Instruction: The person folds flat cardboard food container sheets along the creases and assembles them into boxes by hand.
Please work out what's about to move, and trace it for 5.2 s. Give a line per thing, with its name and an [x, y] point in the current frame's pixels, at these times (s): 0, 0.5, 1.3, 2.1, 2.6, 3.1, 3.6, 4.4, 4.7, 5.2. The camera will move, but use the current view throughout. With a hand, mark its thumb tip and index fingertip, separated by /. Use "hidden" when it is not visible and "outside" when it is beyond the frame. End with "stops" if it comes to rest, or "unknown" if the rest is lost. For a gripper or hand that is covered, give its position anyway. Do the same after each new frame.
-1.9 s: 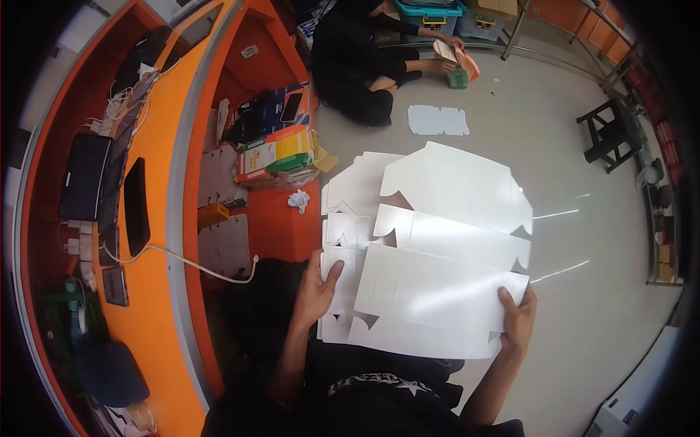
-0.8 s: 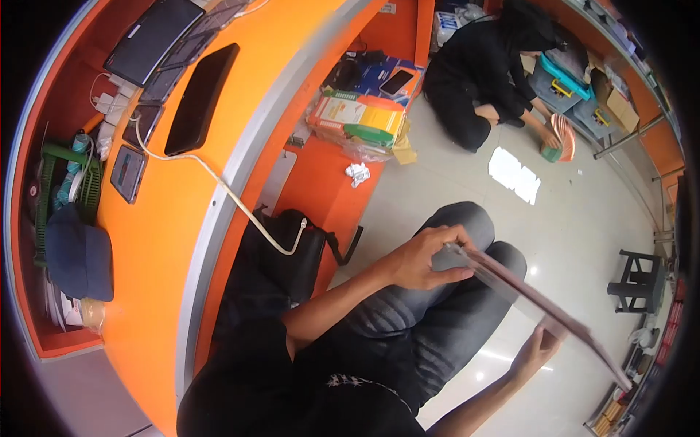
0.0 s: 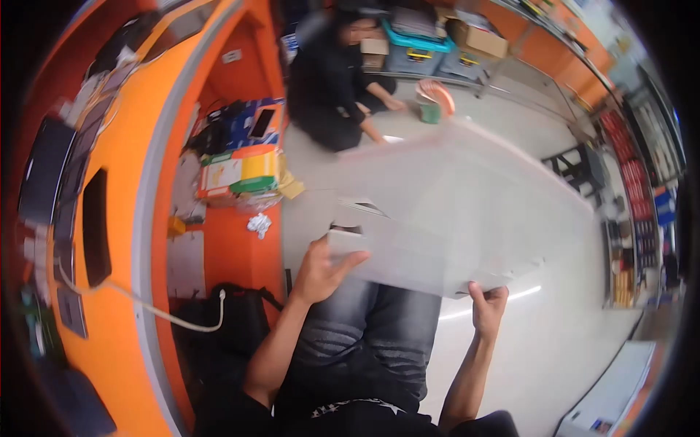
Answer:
white cardboard box sheet with red and green print: [459, 213] [395, 278] [382, 286] [381, 274] [386, 273] [386, 262] [396, 265] [404, 277] [409, 273] [407, 271]
stack of flat white cardboard sheets: [459, 213] [395, 278] [382, 286] [381, 274] [386, 273] [386, 262] [396, 265] [404, 277] [409, 273] [407, 271]
left hand: [365, 254]/[359, 240] [381, 347]/[382, 338] [380, 347]/[391, 356] [386, 371]/[373, 360] [399, 342]/[396, 334] [407, 318]/[405, 311] [413, 320]/[411, 310] [417, 338]/[427, 329] [422, 334]/[425, 328] [428, 335]/[423, 327]
right hand: [473, 278]/[476, 274] [443, 263]/[443, 245] [445, 271]/[457, 240] [406, 349]/[401, 327] [425, 343]/[416, 328] [427, 325]/[425, 316] [428, 327]/[422, 311] [457, 336]/[459, 326] [450, 355]/[457, 332] [457, 333]/[456, 326]

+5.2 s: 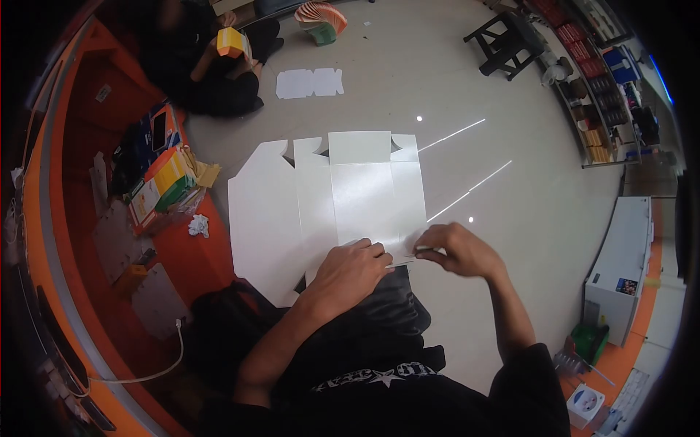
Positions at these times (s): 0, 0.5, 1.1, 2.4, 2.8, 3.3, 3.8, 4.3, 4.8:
white cardboard box sheet with red and green print: [334, 208] [331, 209] [338, 206] [329, 227] [334, 241] [335, 239] [327, 245] [327, 253] [316, 254]
stack of flat white cardboard sheets: [334, 208] [331, 209] [338, 206] [329, 227] [334, 241] [335, 239] [327, 245] [327, 253] [316, 254]
left hand: [389, 270]/[381, 262] [377, 295]/[377, 260] [315, 292]/[330, 269] [319, 278]/[324, 273] [333, 246]/[332, 191] [315, 192]/[320, 163] [314, 197]/[319, 188] [317, 210]/[319, 202] [249, 249]/[227, 241]
right hand: [424, 254]/[419, 247] [417, 251]/[409, 245] [421, 268]/[413, 253] [415, 273]/[406, 262] [407, 180]/[393, 142] [403, 190]/[397, 175] [405, 195]/[405, 187] [409, 202]/[405, 195] [376, 185]/[382, 141]

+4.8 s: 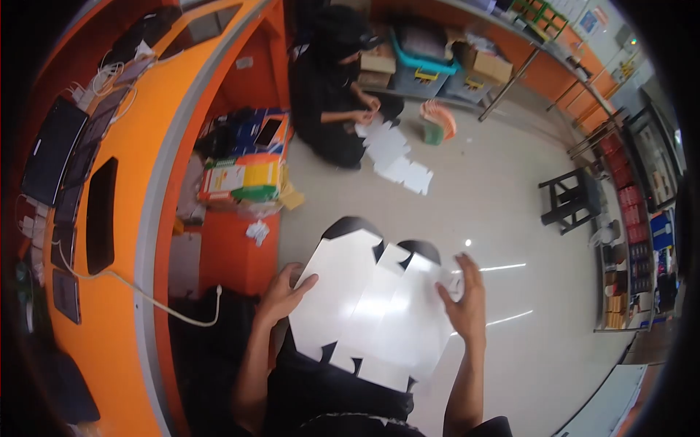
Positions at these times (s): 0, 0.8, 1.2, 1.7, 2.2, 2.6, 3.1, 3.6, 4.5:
white cardboard box sheet with red and green print: [372, 311] [414, 313] [412, 315] [419, 321] [422, 313] [446, 320] [415, 330] [401, 341] [407, 304]
stack of flat white cardboard sheets: [372, 311] [414, 313] [412, 315] [419, 321] [422, 313] [446, 320] [415, 330] [401, 341] [407, 304]
left hand: [317, 280]/[297, 262] [366, 315]/[361, 285] [333, 284]/[370, 291] [398, 299]/[394, 288] [397, 296]/[385, 293] [420, 329]/[402, 309] [389, 363]/[394, 339] [392, 360]/[395, 346] [385, 314]/[396, 316]
right hand: [442, 283]/[460, 255] [444, 324]/[448, 313] [449, 330]/[453, 315] [430, 325]/[442, 304] [435, 306]/[449, 291] [455, 306]/[460, 279] [446, 307]/[447, 279] [427, 318]/[431, 301] [470, 319]/[477, 298]

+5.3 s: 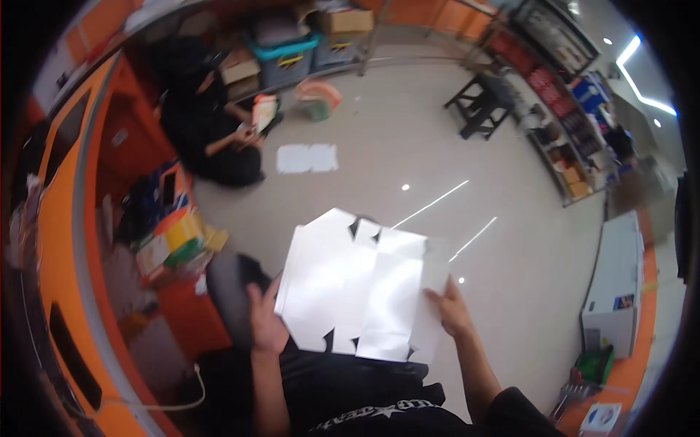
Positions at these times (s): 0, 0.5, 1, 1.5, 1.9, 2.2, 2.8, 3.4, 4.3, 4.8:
white cardboard box sheet with red and green print: [359, 293] [365, 291] [379, 303] [371, 300] [387, 298] [389, 298] [353, 288] [371, 271] [362, 276] [361, 282]
stack of flat white cardboard sheets: [359, 293] [367, 291] [380, 304] [369, 303] [384, 301] [385, 302] [349, 290] [372, 272] [364, 276] [364, 282]
left hand: [249, 282]/[291, 268] [310, 299]/[306, 284] [382, 315]/[353, 273] [315, 302]/[315, 291] [337, 303]/[325, 280] [348, 304]/[326, 279] [303, 273]/[293, 226] [283, 226]/[279, 218] [325, 264]/[320, 269] [328, 267]/[310, 265]
right hand: [423, 297]/[429, 275] [423, 285]/[437, 255] [394, 308]/[410, 262] [432, 288]/[439, 250] [447, 275]/[437, 267] [455, 274]/[427, 272] [431, 263]/[443, 235] [416, 254]/[418, 244] [396, 251]/[395, 252] [401, 253]/[403, 246]

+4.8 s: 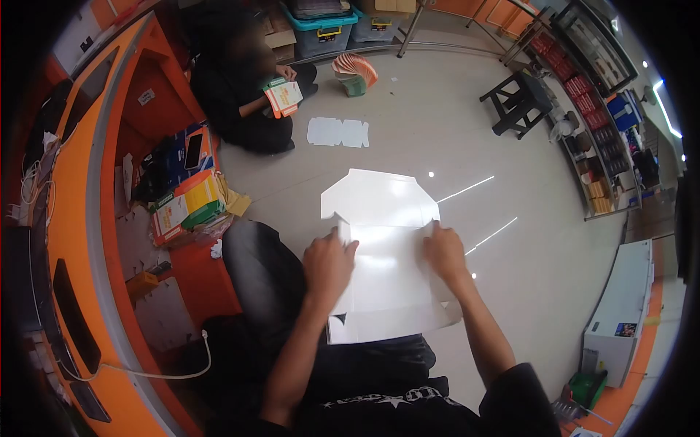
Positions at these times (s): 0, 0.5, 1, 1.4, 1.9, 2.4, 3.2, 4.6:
white cardboard box sheet with red and green print: [385, 262] [338, 281] [338, 286] [319, 263] [318, 261] [291, 248] [333, 250] [358, 255]
stack of flat white cardboard sheets: [385, 262] [332, 282] [328, 292] [265, 262] stops
left hand: [354, 242]/[336, 238] [292, 302]/[269, 285] [310, 321]/[274, 303] [381, 324]/[348, 270] [318, 284]/[328, 274] [287, 249]/[293, 238] [358, 280]/[364, 265] [409, 299]/[405, 285]
right hand: [428, 237]/[431, 231] [397, 297]/[412, 265] [410, 291]/[411, 268] [385, 324]/[382, 276] [362, 369]/[378, 292] [378, 285]/[374, 262] [387, 316]/[385, 293] [408, 261]/[411, 256]

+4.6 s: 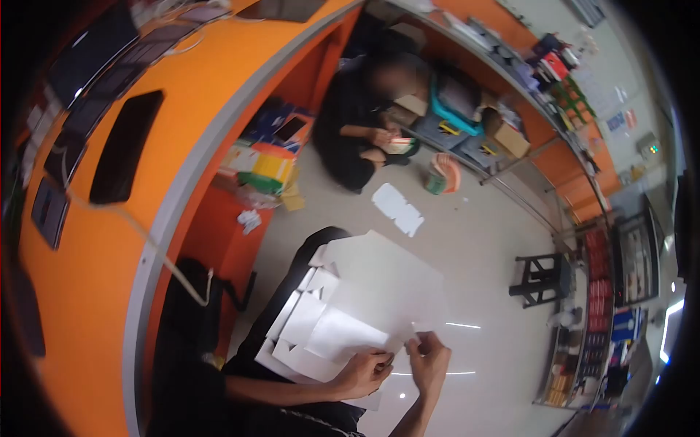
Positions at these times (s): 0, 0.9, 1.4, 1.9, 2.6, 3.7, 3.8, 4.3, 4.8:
white cardboard box sheet with red and green print: [377, 311] [366, 324] [352, 328] [357, 330] [356, 332] [363, 326] [365, 327] [356, 322] [380, 310]
left hand: [390, 367]/[392, 355] [384, 376]/[392, 355] [389, 366]/[392, 356] [379, 351]/[386, 332] [315, 312]/[347, 309] [364, 329]/[366, 289] [362, 338]/[365, 294] [350, 338]/[349, 283] [353, 343]/[345, 281]
right hand: [413, 339]/[415, 337] [395, 350]/[396, 349] [399, 351]/[394, 355] [400, 346]/[400, 348] [406, 312]/[407, 314] [376, 309]/[373, 304] [380, 300]/[375, 303] [361, 308]/[367, 305] [368, 310]/[375, 297]

